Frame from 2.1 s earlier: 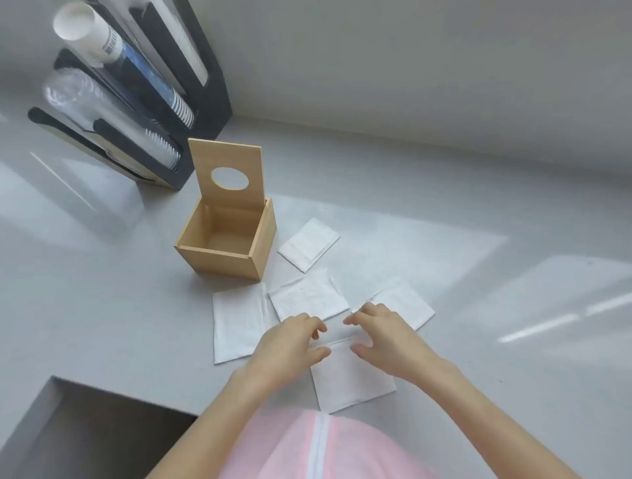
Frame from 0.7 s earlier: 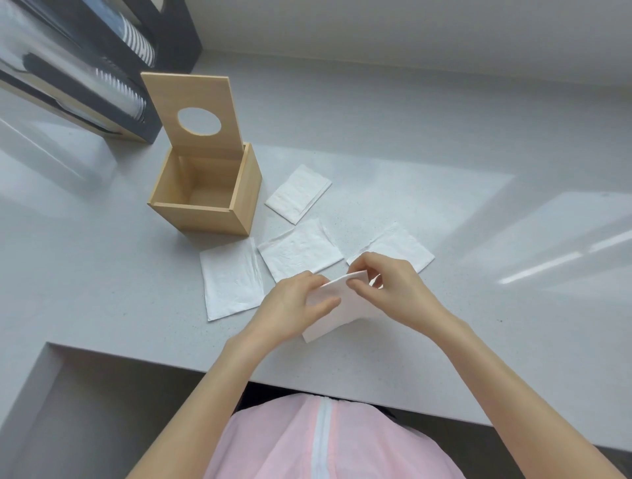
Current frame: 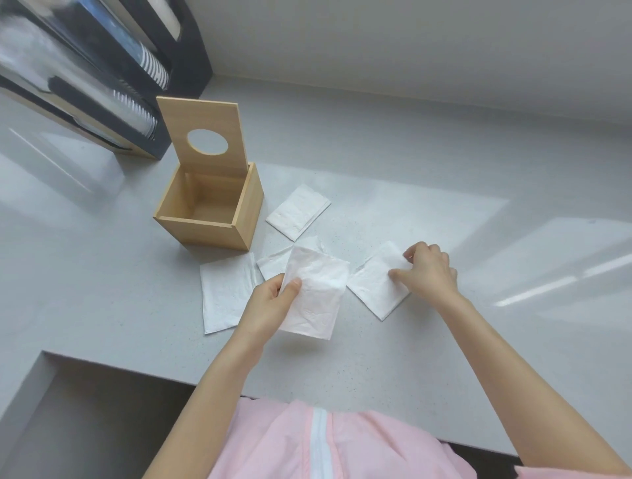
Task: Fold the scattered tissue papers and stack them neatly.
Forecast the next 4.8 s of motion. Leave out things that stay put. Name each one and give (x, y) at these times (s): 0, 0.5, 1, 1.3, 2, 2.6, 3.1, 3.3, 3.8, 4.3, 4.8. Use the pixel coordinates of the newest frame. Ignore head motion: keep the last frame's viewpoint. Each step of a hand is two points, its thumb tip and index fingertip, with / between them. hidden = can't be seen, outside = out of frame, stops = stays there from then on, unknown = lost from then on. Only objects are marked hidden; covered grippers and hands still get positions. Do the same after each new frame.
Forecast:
white folded tissue: (314, 293) (309, 293) (300, 286) hidden hidden hidden hidden hidden hidden hidden hidden
white folded tissue: (382, 281) (376, 281) (357, 307) (328, 307) (276, 306) (171, 293) (145, 288) (141, 284) hidden hidden hidden
white folded tissue: (229, 292) (229, 292) (229, 292) (229, 292) (229, 292) (229, 292) (214, 294) (195, 284) (132, 280) (158, 288) (156, 290)
left hand: (299, 275)/(312, 281) (291, 277)/(308, 282) (287, 274)/(309, 282) (304, 279)/(327, 288) (268, 287)/(280, 295) (171, 280)/(181, 284) (148, 276)/(159, 280) (145, 273)/(156, 276) (154, 272)/(178, 275) (155, 268)/(184, 274) (166, 282)/(177, 282)
right hand: (394, 270)/(406, 257) (392, 266)/(392, 267) (362, 298)/(383, 296) (334, 296)/(352, 290) (276, 288)/(287, 285) (239, 279)/(256, 271) (241, 283)/(247, 281) (228, 277)/(229, 277) (163, 279)/(160, 263) (189, 283)/(192, 272) (242, 260)/(249, 257)

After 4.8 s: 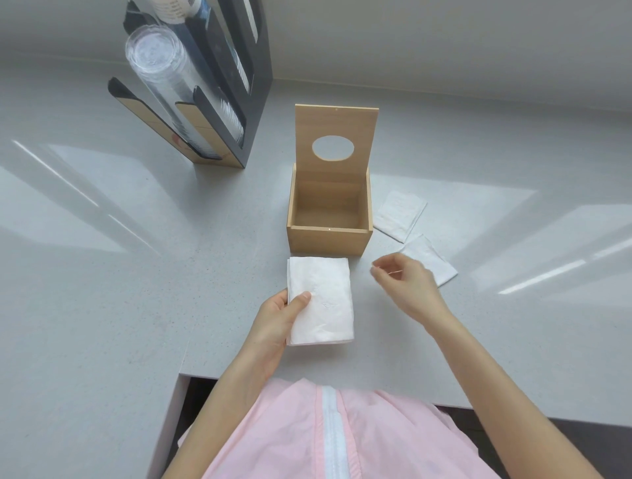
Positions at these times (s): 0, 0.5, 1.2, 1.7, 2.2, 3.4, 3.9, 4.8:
white folded tissue: (321, 300) (329, 295) (324, 299) (310, 283) hidden hidden hidden hidden
white folded tissue: (425, 262) (411, 272) (393, 270) (348, 281) (329, 295) (341, 279) (356, 275) (337, 288)
white folded tissue: (399, 215) (399, 215) (399, 215) (399, 215) (399, 215) (399, 215) (398, 211) (371, 223)
left hand: (310, 292)/(321, 291) (317, 285)/(328, 286) (312, 289)/(323, 289) (311, 284)/(325, 280) (304, 282)/(322, 277) (327, 269)/(341, 266) (338, 268)/(352, 265) (317, 273)/(334, 272)
right hand: (377, 265)/(377, 261) (409, 266)/(434, 247) (394, 262)/(401, 261) (339, 280)/(339, 265) (335, 292)/(332, 290) (403, 232)/(402, 232) (398, 230)/(408, 230) (376, 259)/(376, 248)

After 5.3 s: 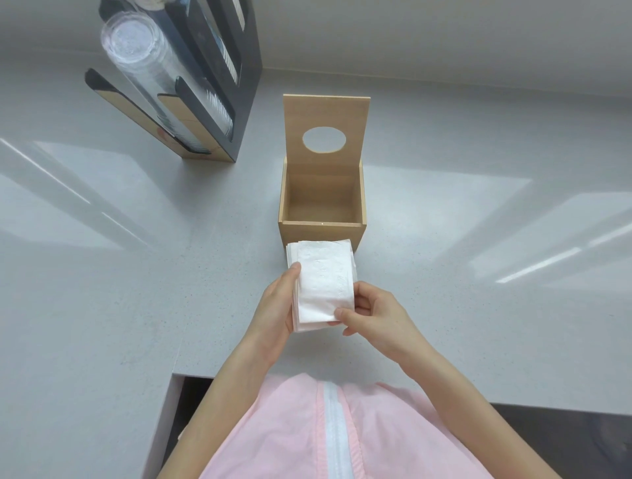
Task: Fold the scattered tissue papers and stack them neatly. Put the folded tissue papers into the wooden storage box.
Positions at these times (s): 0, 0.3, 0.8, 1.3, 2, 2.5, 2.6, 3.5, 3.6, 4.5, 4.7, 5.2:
white folded tissue: (325, 282) (323, 284) (316, 277) (319, 281) (327, 266) (327, 195) (327, 192) (323, 208) (323, 208) (321, 207) (322, 208) (326, 211)
left hand: (300, 264)/(325, 266) (314, 274)/(324, 273) (307, 270)/(317, 261) (295, 262)/(298, 255) (294, 254)/(296, 253) (296, 182)/(290, 181) (296, 177)/(290, 178) (287, 194)/(299, 182) (288, 194)/(297, 184) (312, 209)/(290, 223) (315, 199)/(303, 217) (314, 248)/(311, 206)
right hand: (336, 311)/(328, 297) (334, 312)/(327, 302) (331, 291)/(347, 267) (338, 301)/(334, 294) (364, 256)/(362, 253) (367, 182)/(364, 183) (366, 179)/(364, 180) (360, 196)/(353, 209) (361, 196)/(353, 208) (343, 208)/(350, 226) (341, 203)/(332, 209) (350, 247)/(342, 206)

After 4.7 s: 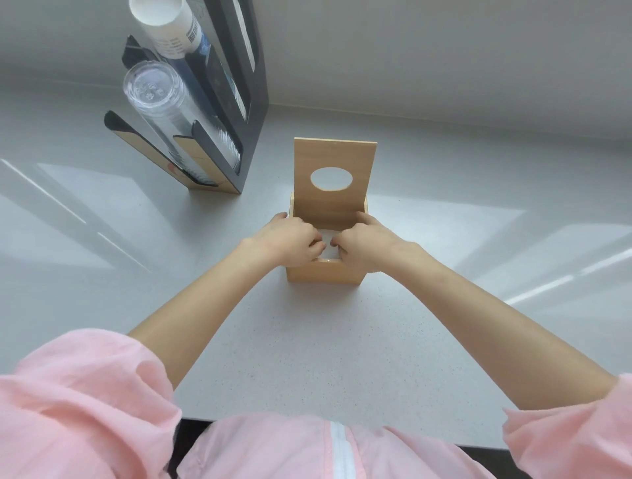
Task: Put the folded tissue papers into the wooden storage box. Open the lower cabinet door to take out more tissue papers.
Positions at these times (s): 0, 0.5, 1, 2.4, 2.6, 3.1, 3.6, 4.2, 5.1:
light gray cabinet door: hidden hidden (322, 448) (322, 448) (322, 448) (322, 448) (337, 430) (331, 455) outside
left hand: (321, 235)/(308, 252) (322, 286)/(318, 244) (340, 396)/(313, 342) outside outside outside/(331, 442) (358, 452)/(341, 410) outside/(341, 442) outside
right hand: (347, 240)/(337, 244) (356, 285)/(349, 244) (386, 390)/(378, 332) outside outside (392, 476)/(390, 428) (400, 441)/(397, 404) outside/(390, 463) outside

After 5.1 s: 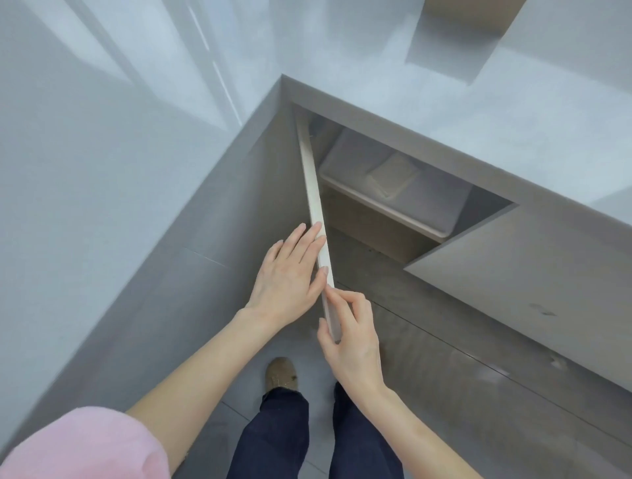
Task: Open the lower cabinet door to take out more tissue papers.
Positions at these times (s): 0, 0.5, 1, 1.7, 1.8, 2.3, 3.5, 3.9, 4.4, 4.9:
light gray cabinet door: (319, 232) (279, 227) (283, 225) (236, 229) stops
stack of white tissues: (393, 175) (393, 175) (393, 175) (393, 175) (393, 175) (393, 175) (393, 176) (393, 178) (376, 213) (369, 233)
left hand: (327, 264)/(323, 234) (257, 265)/(266, 234) (268, 262)/(265, 232) (355, 234)/(341, 198) (361, 228)/(348, 193) (367, 219)/(357, 186) (381, 178)/(371, 170) (386, 184)/(376, 183) (372, 201)/(370, 205) (369, 228)/(367, 218)
right hand: (323, 320)/(324, 282) (233, 325)/(250, 277) (273, 312)/(293, 270) (375, 255)/(387, 216) (379, 248)/(390, 211) (385, 230)/(398, 198) (391, 182)/(392, 186) (393, 182)/(394, 184) (383, 213)/(380, 211) (375, 232)/(376, 223)

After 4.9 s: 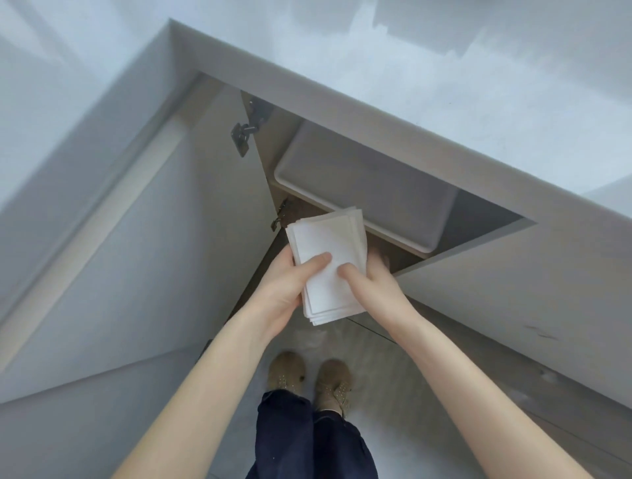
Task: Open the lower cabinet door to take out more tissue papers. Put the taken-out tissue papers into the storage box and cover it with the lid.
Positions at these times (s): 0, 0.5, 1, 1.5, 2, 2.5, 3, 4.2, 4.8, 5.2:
stack of white tissues: (330, 266) (319, 291) (332, 324) hidden outside outside outside outside outside outside
left hand: (330, 256)/(329, 240) (305, 279)/(300, 249) (264, 278)/(277, 246) unknown
right hand: (340, 262)/(342, 247) (352, 316)/(343, 297) (377, 326)/(370, 276) (374, 144)/(395, 119) outside outside outside outside outside outside

